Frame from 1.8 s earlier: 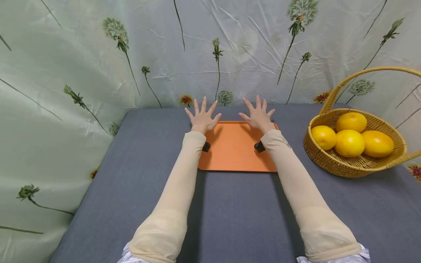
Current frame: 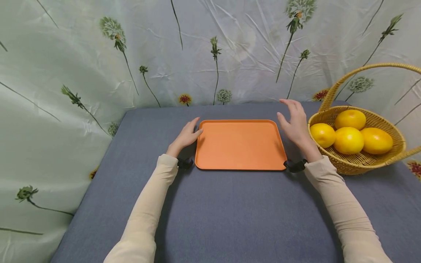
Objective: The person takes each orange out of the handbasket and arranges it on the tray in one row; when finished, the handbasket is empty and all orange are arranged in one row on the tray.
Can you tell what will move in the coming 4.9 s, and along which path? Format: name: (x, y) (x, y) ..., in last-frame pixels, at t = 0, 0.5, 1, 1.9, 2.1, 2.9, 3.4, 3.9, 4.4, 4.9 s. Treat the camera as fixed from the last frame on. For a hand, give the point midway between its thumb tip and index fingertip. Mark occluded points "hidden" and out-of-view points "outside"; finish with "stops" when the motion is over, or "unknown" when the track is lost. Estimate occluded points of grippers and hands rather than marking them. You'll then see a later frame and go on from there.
orange: (322, 135) (322, 135) (322, 135) (322, 135) (320, 134) (319, 133) (320, 129) (321, 126) (319, 122) (312, 117)
left hand: (199, 123) (197, 132) (196, 140) unknown
right hand: (278, 106) (300, 110) (318, 113) (317, 135) (315, 135) (318, 134) (319, 131) (320, 128) (319, 124) (311, 120)

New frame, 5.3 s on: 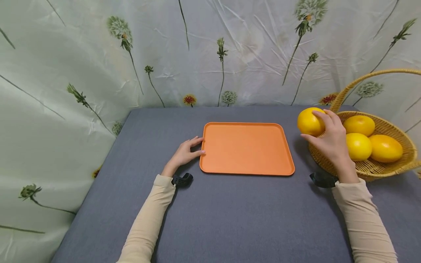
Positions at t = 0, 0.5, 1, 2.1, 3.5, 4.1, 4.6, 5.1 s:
orange: (312, 122) (294, 124) (278, 123) (247, 123) (229, 127) (219, 126) (213, 125) (211, 124)
right hand: (309, 125) (291, 127) (275, 126) (242, 125) (227, 126) (216, 125) (210, 125) (208, 124)

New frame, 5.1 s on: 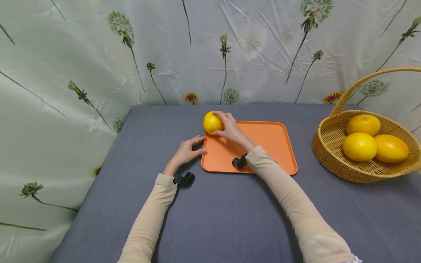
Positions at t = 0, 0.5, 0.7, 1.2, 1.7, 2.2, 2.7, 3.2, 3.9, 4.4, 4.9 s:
right hand: (210, 123) (217, 123) (222, 124) (236, 123) (255, 123) (275, 123) (295, 122) (320, 119) (351, 121) (361, 127) (355, 136)

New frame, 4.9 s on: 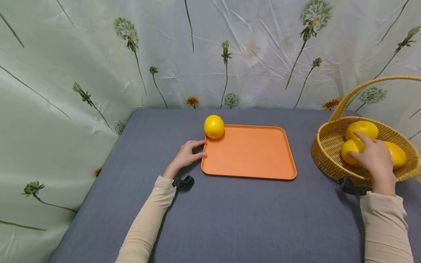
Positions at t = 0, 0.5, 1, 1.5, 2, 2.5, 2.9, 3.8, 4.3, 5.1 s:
orange: (355, 153) (354, 154) (351, 152) (348, 149) (347, 143) (346, 139) (341, 134) (316, 130) (299, 129) (278, 127)
right hand: (353, 141) (352, 150) (349, 148) (346, 145) (343, 141) (344, 136) (340, 131) (313, 130) (296, 129) (275, 126)

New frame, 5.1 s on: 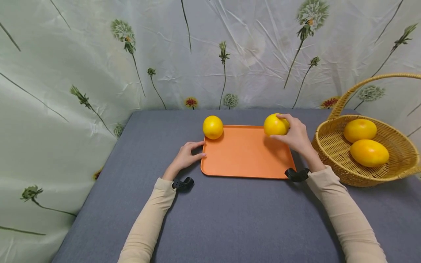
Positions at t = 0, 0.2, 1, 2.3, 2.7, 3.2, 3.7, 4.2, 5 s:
orange: (276, 126) (271, 127) (253, 129) (236, 128) stops
right hand: (274, 126) (268, 126) (250, 127) (234, 126) (233, 126) (233, 126) (241, 128) (253, 128) (278, 126)

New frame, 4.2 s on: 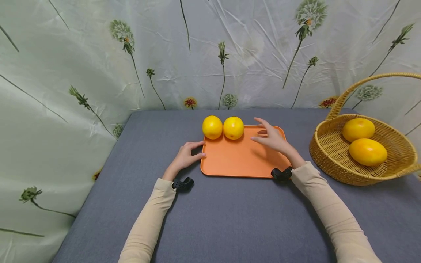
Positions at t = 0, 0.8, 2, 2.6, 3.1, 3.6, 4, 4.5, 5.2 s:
right hand: (252, 128) (277, 125) (331, 128) (355, 127) (365, 131) (366, 139) (361, 144) (360, 148) (360, 139)

